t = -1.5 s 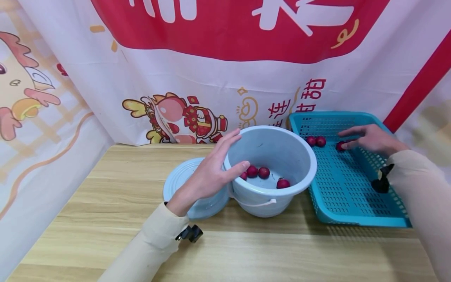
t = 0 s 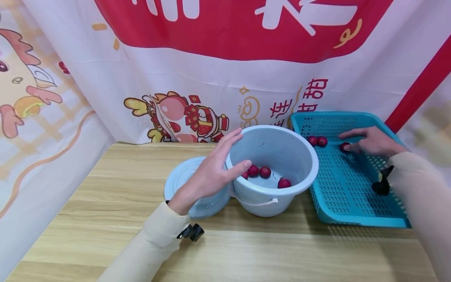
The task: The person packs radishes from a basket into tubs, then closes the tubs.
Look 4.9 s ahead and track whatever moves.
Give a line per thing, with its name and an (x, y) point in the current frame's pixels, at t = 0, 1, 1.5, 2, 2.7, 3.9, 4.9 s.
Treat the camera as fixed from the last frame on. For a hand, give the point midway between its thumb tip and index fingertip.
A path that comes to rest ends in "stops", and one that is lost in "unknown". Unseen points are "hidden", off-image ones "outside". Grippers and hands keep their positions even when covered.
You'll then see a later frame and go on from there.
red radish: (345, 147) (346, 150) (343, 142) (337, 129) (317, 121) (279, 139) (264, 179)
right hand: (338, 143) (342, 149) (338, 141) (332, 126) (312, 117) (272, 138) (274, 140)

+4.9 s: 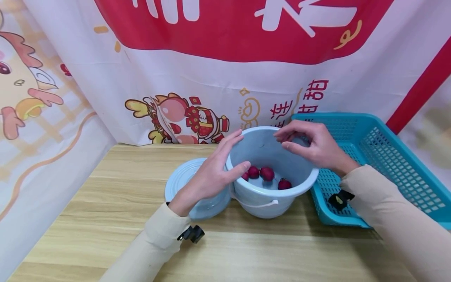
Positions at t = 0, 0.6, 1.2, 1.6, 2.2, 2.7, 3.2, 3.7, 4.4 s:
right hand: (275, 141) (278, 134) (312, 109) (320, 114) (323, 123) (321, 132) (320, 138) (318, 143) (319, 144)

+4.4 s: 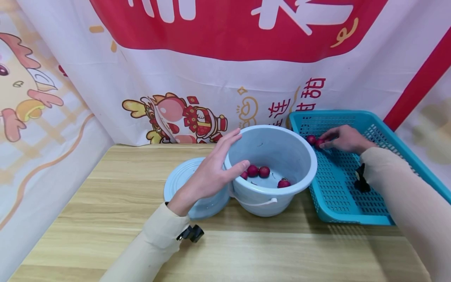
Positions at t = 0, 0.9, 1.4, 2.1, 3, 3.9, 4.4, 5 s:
red radish: (320, 143) (323, 129) (322, 116) (316, 111) (277, 133) (276, 142) stops
right hand: (317, 142) (318, 127) (318, 114) (313, 107) (273, 132) (271, 142) stops

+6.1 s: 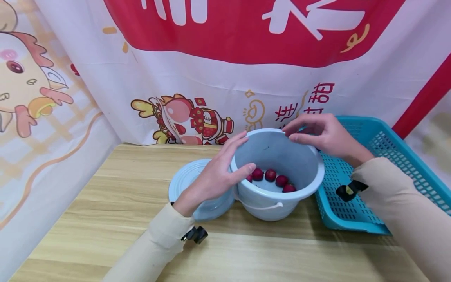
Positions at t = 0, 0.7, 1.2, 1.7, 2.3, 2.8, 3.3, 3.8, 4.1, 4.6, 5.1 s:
red radish: (317, 145) (317, 145) (317, 145) (317, 145) (318, 145) (320, 147) (320, 148) (321, 144) (323, 136) (328, 125) (329, 116)
right hand: (283, 134) (307, 112) (316, 121) (318, 131) (314, 140) (316, 144) (315, 146) (316, 141) (318, 134) (323, 120) (324, 110)

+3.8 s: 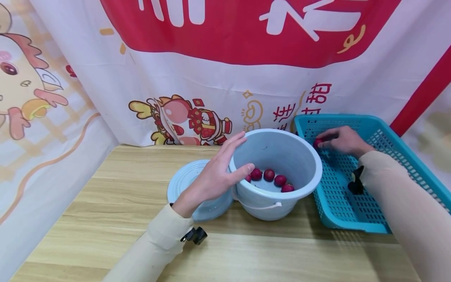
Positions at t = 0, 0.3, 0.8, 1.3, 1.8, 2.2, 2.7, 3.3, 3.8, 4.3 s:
red radish: (319, 143) (320, 136) (325, 125) (327, 116) (322, 115) (312, 115) (292, 125) (274, 149) (274, 155) (275, 155)
right hand: (314, 141) (316, 134) (320, 120) (322, 110) (317, 109) (310, 110) (288, 121) (270, 148) (268, 154) (269, 153)

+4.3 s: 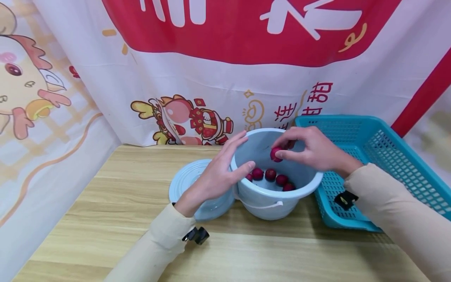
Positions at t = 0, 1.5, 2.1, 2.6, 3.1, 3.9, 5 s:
light blue round tub lid: (202, 190) (202, 190) (202, 190) (202, 190) (202, 190) (194, 191) (184, 191)
left hand: (247, 149) (240, 140) (206, 130) (158, 135) (144, 156) (151, 166) (153, 172)
right hand: (270, 153) (264, 133) (231, 118) (200, 119) (198, 149) (197, 160) (201, 179)

